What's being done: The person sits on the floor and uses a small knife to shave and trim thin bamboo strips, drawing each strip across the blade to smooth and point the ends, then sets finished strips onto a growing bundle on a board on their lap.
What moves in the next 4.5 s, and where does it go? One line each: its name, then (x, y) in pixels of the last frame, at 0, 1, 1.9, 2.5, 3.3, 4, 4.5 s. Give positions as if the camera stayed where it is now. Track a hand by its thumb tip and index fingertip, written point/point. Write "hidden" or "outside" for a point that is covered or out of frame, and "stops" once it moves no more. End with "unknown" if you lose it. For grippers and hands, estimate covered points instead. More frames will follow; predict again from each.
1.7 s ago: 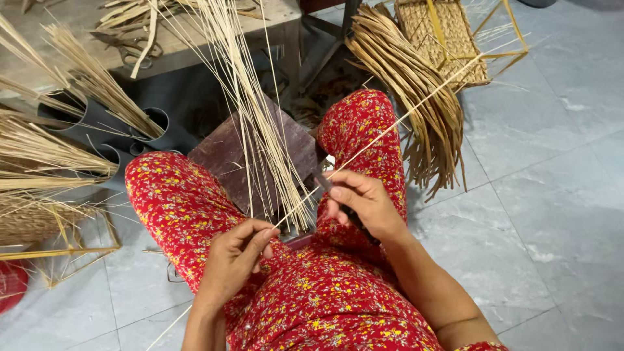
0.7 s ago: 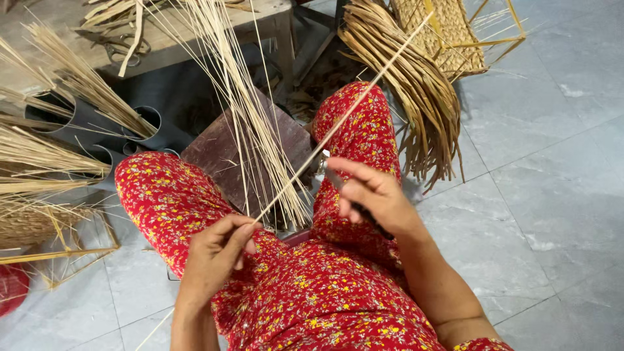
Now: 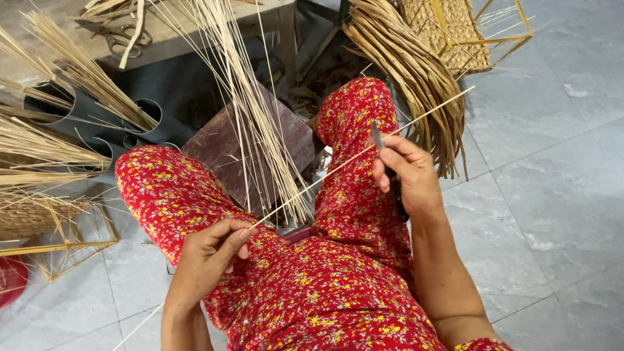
small black-handled knife: (389, 173) (355, 198) (334, 206) (380, 186) (340, 200) (428, 166) (328, 198)
long thin bamboo strip: (297, 196) (343, 169) (380, 144) (364, 160) (361, 157) (390, 148) (374, 151)
left hand: (244, 234)/(253, 231) (277, 222)/(285, 224) (294, 215)/(300, 213) (279, 222)/(288, 223) (303, 210)/(308, 208) (278, 217)/(284, 221) (302, 208)/(306, 205)
right hand: (385, 151)/(375, 143) (345, 182)/(330, 176) (334, 197)/(317, 181) (373, 168)/(361, 156) (339, 193)/(322, 181) (426, 137)/(413, 125) (334, 195)/(316, 183)

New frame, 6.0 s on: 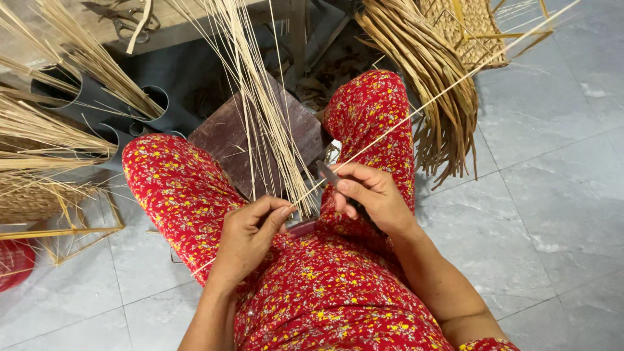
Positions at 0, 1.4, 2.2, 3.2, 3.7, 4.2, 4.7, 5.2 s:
small black-handled knife: (346, 193) (361, 186) (337, 198) (354, 202) (359, 190) (407, 175) (353, 197) (391, 184)
long thin bamboo strip: (382, 137) (379, 144) (374, 141) (389, 135) (397, 136) (405, 140) stops
left hand: (287, 209)/(290, 209) (288, 217)/(289, 216) (297, 212)/(301, 210) (298, 211)/(302, 210) (296, 217)/(299, 215) (279, 223)/(283, 222) (292, 214)/(296, 216) (292, 215)/(296, 216)
right hand: (344, 181)/(331, 173) (359, 174)/(347, 166) (339, 193)/(323, 184) (346, 186)/(332, 179) (357, 183)/(344, 173) (402, 155)/(388, 141) (352, 185)/(338, 174) (383, 164)/(368, 154)

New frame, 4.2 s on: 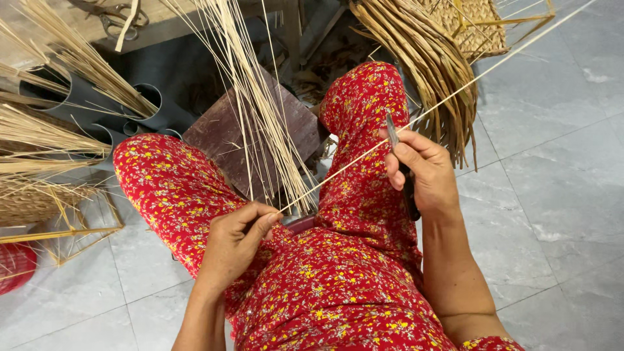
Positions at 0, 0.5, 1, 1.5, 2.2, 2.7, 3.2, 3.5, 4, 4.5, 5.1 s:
small black-handled knife: (403, 166) (349, 189) (387, 176) (339, 192) (333, 198) (387, 171) (353, 179) (328, 194) (390, 168) (360, 173) (333, 178)
long thin bamboo strip: (400, 131) (395, 124) (397, 126) (389, 123) (387, 118) (418, 108) (401, 108) (413, 101) (444, 93) (372, 76) (164, 60)
left hand: (276, 217)/(280, 216) (289, 208)/(292, 209) (289, 209)/(292, 210) (296, 204)/(300, 206) (300, 203)/(303, 205) (284, 211)/(289, 208) (292, 200)/(296, 197) (297, 197)/(298, 197) (276, 216)/(278, 216) (297, 190)/(302, 185) (211, 124)/(209, 123)
right hand: (397, 146)/(383, 132) (347, 178)/(334, 167) (378, 156)/(363, 146) (338, 185)/(324, 173) (334, 189)/(319, 174) (380, 150)/(367, 140) (346, 173)/(332, 161) (328, 190)/(314, 180) (385, 146)/(374, 136) (352, 157)/(339, 140) (315, 157)/(303, 151)

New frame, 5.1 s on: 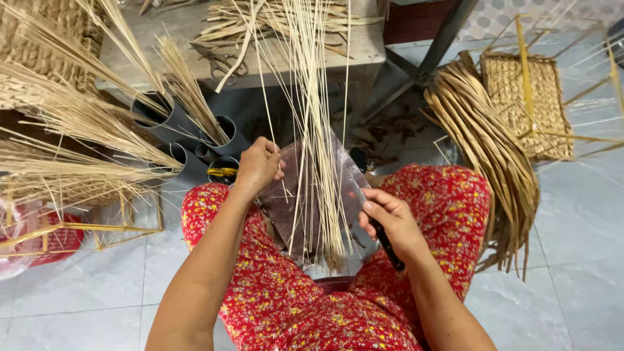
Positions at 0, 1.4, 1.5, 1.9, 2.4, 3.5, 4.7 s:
small black-handled knife: (378, 229) (378, 226) (375, 222) (363, 214) (355, 214) (350, 198) (366, 291)
bundle of thin bamboo strips: (314, 117) (314, 117) (314, 117) (324, 137) (346, 152) (338, 157) (352, 186)
left hand: (277, 152)/(276, 150) (318, 156)/(309, 135) (321, 155)/(308, 135) (327, 148)/(296, 129) (350, 165)/(340, 128) (314, 218)/(315, 208) (291, 334)/(294, 330)
right hand: (367, 205)/(355, 197) (369, 207)/(361, 199) (368, 203)/(364, 194) (348, 201)/(361, 185) (345, 216)/(353, 197) (339, 187)/(343, 186) (354, 287)/(355, 289)

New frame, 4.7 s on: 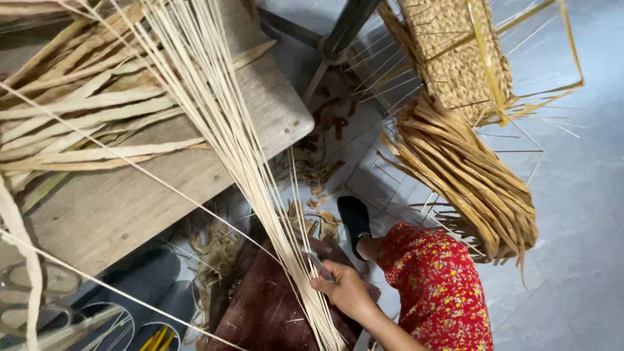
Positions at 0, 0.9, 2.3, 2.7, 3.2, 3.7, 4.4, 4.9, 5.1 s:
small black-handled knife: (327, 275) (301, 223) (287, 223) (318, 250) (372, 300) (494, 318) outside outside outside
long thin bamboo strip: hidden hidden (192, 171) (189, 204) (336, 232) (386, 336) outside outside outside
bundle of thin bamboo strips: (255, 180) (241, 193) (241, 179) (247, 160) (294, 279) stops
left hand: (276, 336)/(275, 327) (255, 346)/(241, 343) (235, 217)/(226, 195) (213, 234)/(208, 202) (299, 329)/(309, 294) outside outside outside outside
right hand: (313, 280)/(315, 280) (285, 218)/(281, 214) (275, 226)/(271, 220) (273, 219)/(273, 211) (360, 281)/(334, 239) (516, 295)/(508, 269) outside (346, 337)/(312, 324) outside/(361, 328)

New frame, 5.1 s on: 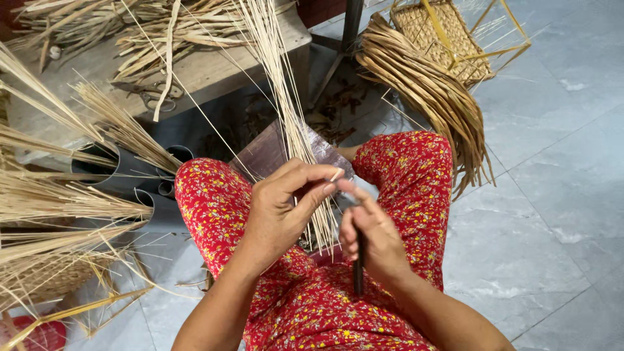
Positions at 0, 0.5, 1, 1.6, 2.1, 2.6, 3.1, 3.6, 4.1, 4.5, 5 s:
small black-handled knife: (358, 244) (380, 245) (380, 247) (381, 251) (384, 253) (385, 249) (401, 246) (396, 240) (402, 239) (388, 242) (383, 240)
long thin bamboo strip: (229, 278) (214, 297) (213, 297) (218, 298) (218, 299) (220, 294) (218, 288) (220, 286) (222, 283) (219, 287) (191, 278)
left hand: (331, 186)/(336, 170) (349, 201)/(355, 182) (353, 204)/(360, 184) (356, 208)/(364, 188) (356, 211)/(366, 190) (361, 207)/(362, 197) (364, 213)/(371, 197) (356, 209)/(365, 197) (355, 209)/(364, 198) (357, 204)/(359, 194) (374, 179)/(371, 168)
right hand: (357, 207)/(339, 187) (392, 213)/(371, 181) (393, 216)/(374, 186) (393, 220)/(375, 191) (393, 218)/(375, 192) (396, 216)/(375, 193) (409, 211)/(388, 187) (403, 203)/(381, 188) (400, 200)/(378, 184) (388, 204)/(367, 190) (375, 202)/(356, 182)

